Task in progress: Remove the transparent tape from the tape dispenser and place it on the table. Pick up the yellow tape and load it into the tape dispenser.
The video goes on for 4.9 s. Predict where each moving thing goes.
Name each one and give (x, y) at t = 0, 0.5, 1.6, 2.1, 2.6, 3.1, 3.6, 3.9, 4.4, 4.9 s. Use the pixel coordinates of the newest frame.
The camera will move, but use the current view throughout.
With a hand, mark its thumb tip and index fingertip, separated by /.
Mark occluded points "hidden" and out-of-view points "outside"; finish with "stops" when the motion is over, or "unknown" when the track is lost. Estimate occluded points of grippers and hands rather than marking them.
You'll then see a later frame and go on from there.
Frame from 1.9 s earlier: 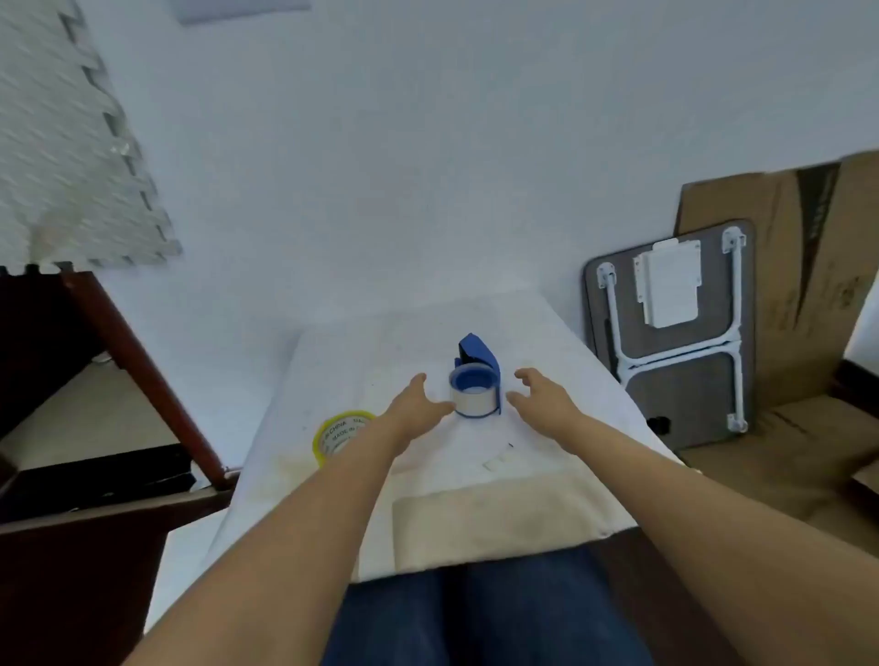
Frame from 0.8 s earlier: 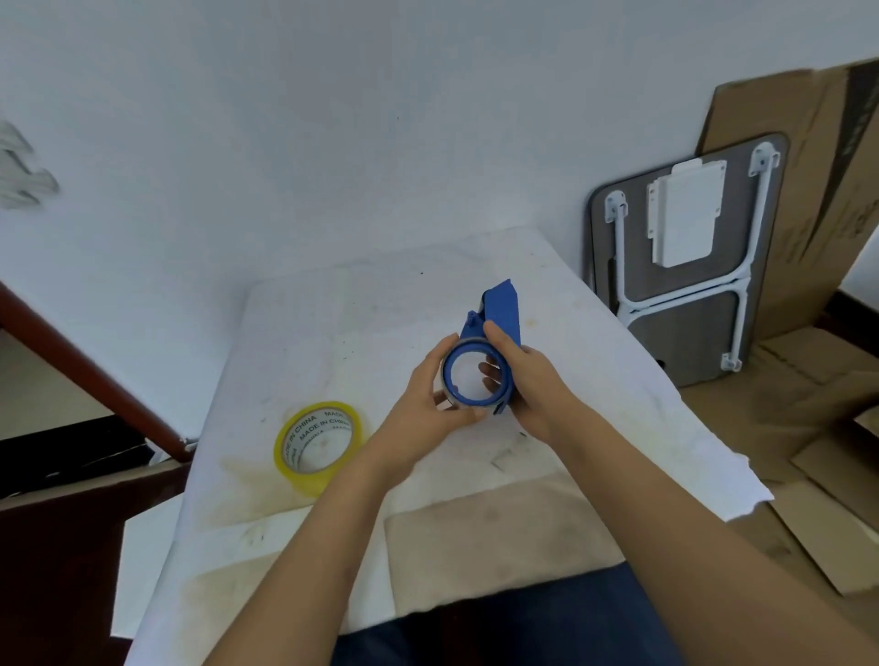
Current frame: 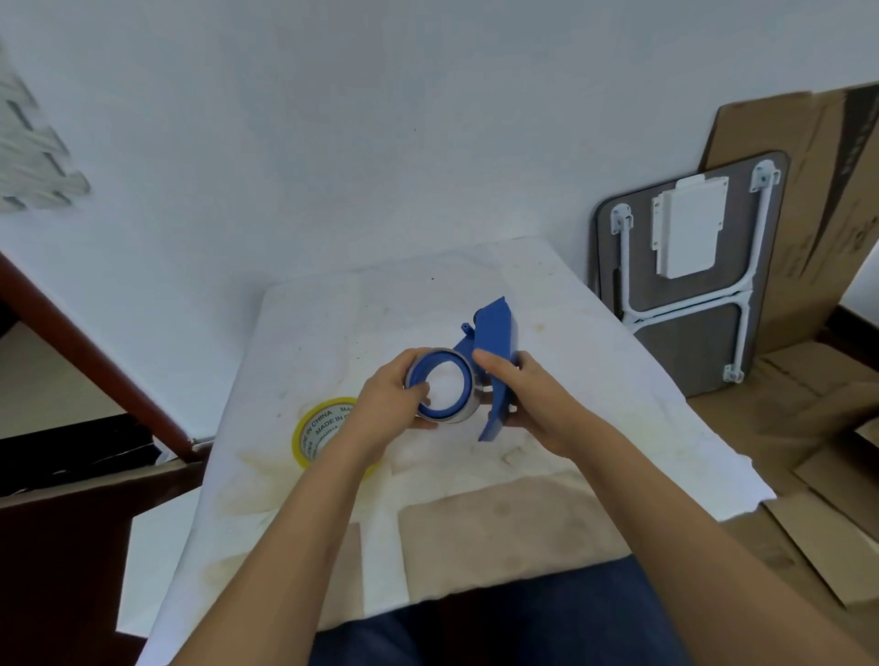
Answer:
blue tape dispenser: (488, 360) (495, 352) (481, 343) (449, 365) (472, 374) (486, 371) (480, 378) (479, 387) (477, 399) (484, 392)
transparent tape roll: (442, 386) (458, 370) (390, 338) (372, 352) stops
yellow tape roll: (327, 435) (327, 435) (327, 435) (339, 439) (367, 411) (417, 399) (424, 409) (425, 411) (436, 433) (453, 432)
left hand: (421, 386)/(441, 355) (468, 395)/(448, 317) (410, 352)/(372, 312) (342, 421)/(321, 399) (339, 386)/(348, 362) (392, 363)/(393, 348) (408, 363)/(405, 352) (407, 366)/(399, 371) (430, 387)/(427, 384) (434, 395)/(438, 402)
right hand: (474, 353)/(481, 364) (489, 347)/(481, 342) (462, 333)/(484, 331) (432, 354)/(445, 346) (452, 378)/(472, 355) (468, 379)/(481, 352) (466, 385)/(477, 358) (471, 394)/(476, 367) (472, 407)/(470, 378) (475, 399)/(469, 369)

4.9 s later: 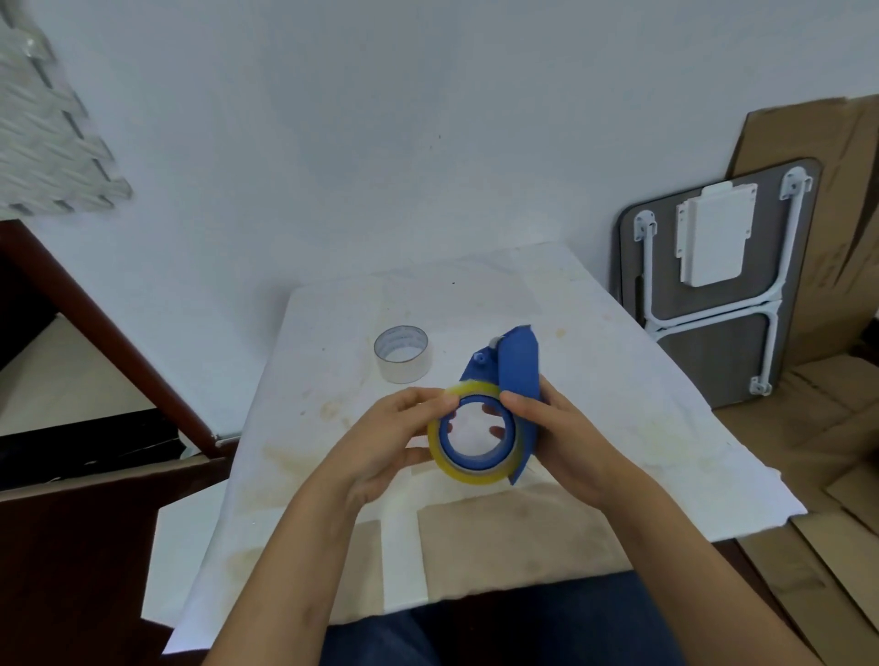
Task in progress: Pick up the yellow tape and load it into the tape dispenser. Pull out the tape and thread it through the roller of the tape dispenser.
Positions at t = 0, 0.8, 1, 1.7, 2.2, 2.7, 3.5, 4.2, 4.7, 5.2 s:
blue tape dispenser: (505, 394) (495, 367) (479, 369) (438, 361) (438, 348) (455, 355) (464, 363) (464, 359) (461, 343) (461, 358)
yellow tape roll: (475, 433) (492, 425) (484, 430) (443, 413) (438, 398) (451, 409) (457, 420) (461, 416) (465, 403) (464, 418)
left hand: (456, 396)/(459, 403) (475, 397)/(457, 382) (485, 420)/(470, 369) (474, 412)/(447, 350) (470, 396)/(412, 322) (480, 415)/(436, 328) (490, 429)/(466, 355) (491, 418)/(468, 345) (493, 399)/(476, 337) (493, 418)/(473, 349)
right hand: (497, 401)/(490, 372) (493, 399)/(498, 380) (487, 405)/(483, 382) (470, 384)/(469, 373) (457, 389)/(464, 397) (479, 375)/(480, 380) (490, 370)/(493, 380) (488, 372)/(478, 343) (484, 346)/(481, 344) (490, 351)/(494, 353)

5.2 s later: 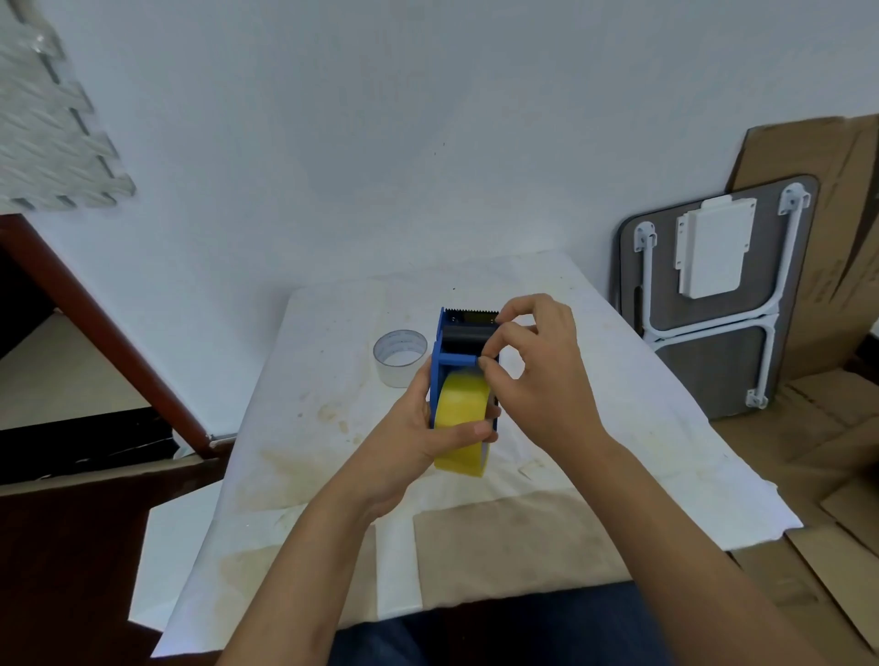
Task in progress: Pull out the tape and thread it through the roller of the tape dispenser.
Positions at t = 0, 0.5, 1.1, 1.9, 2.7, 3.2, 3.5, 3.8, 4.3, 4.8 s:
blue tape dispenser: (461, 363) (467, 382) (472, 381) (470, 396) (474, 399) (478, 401) (476, 400) (479, 403) (481, 409) (493, 405)
yellow tape roll: (463, 423) (467, 440) (473, 440) (470, 454) (471, 453) (472, 456) (473, 453) (476, 456) (477, 461) (488, 458)
left hand: (493, 424)/(473, 355) (487, 431)/(477, 381) (499, 429)/(482, 377) (500, 465)/(470, 370) (501, 471)/(461, 367) (499, 473)/(463, 367) (501, 458)/(469, 368) (506, 470)/(466, 368) (505, 463)/(479, 367) (515, 445)/(479, 361)
right hand: (491, 357)/(494, 359) (487, 362)/(494, 362) (488, 347)/(493, 350) (487, 347)/(486, 350) (494, 354)/(478, 354) (494, 349)/(495, 351) (491, 343)/(492, 348) (501, 331)/(501, 337) (505, 333)/(503, 339) (520, 331)/(499, 337)

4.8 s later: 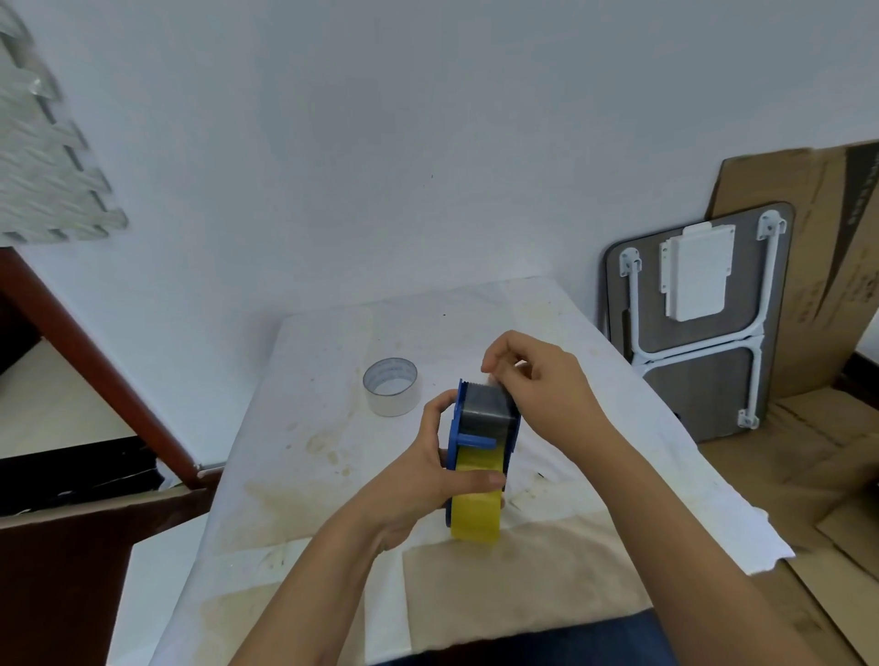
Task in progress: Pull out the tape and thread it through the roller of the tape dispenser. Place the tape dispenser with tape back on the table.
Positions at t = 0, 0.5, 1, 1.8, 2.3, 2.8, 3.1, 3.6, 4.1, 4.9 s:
blue tape dispenser: (481, 437) (480, 442) (474, 450) (459, 440) (457, 437) (445, 420) (449, 417) (488, 365) (506, 346) (483, 343)
yellow tape roll: (477, 492) (478, 498) (472, 506) (452, 483) (455, 479) (457, 474) (459, 483) (486, 423) (502, 390) (491, 377)
left hand: (504, 478)/(467, 392) (501, 470)/(465, 398) (489, 443)/(464, 399) (468, 458)/(449, 389) (463, 449)/(447, 383) (450, 425)/(440, 377) (453, 419)/(450, 389) (478, 345)/(485, 360) (491, 371)/(467, 349) (461, 366)/(445, 354)
right hand: (506, 363)/(485, 370) (498, 362)/(506, 340) (493, 370)/(501, 354) (465, 392)/(470, 389) (479, 395)/(470, 385) (494, 396)/(464, 336) (488, 414)/(460, 370) (491, 399)/(495, 328) (500, 370)/(520, 312) (494, 353)/(490, 318)

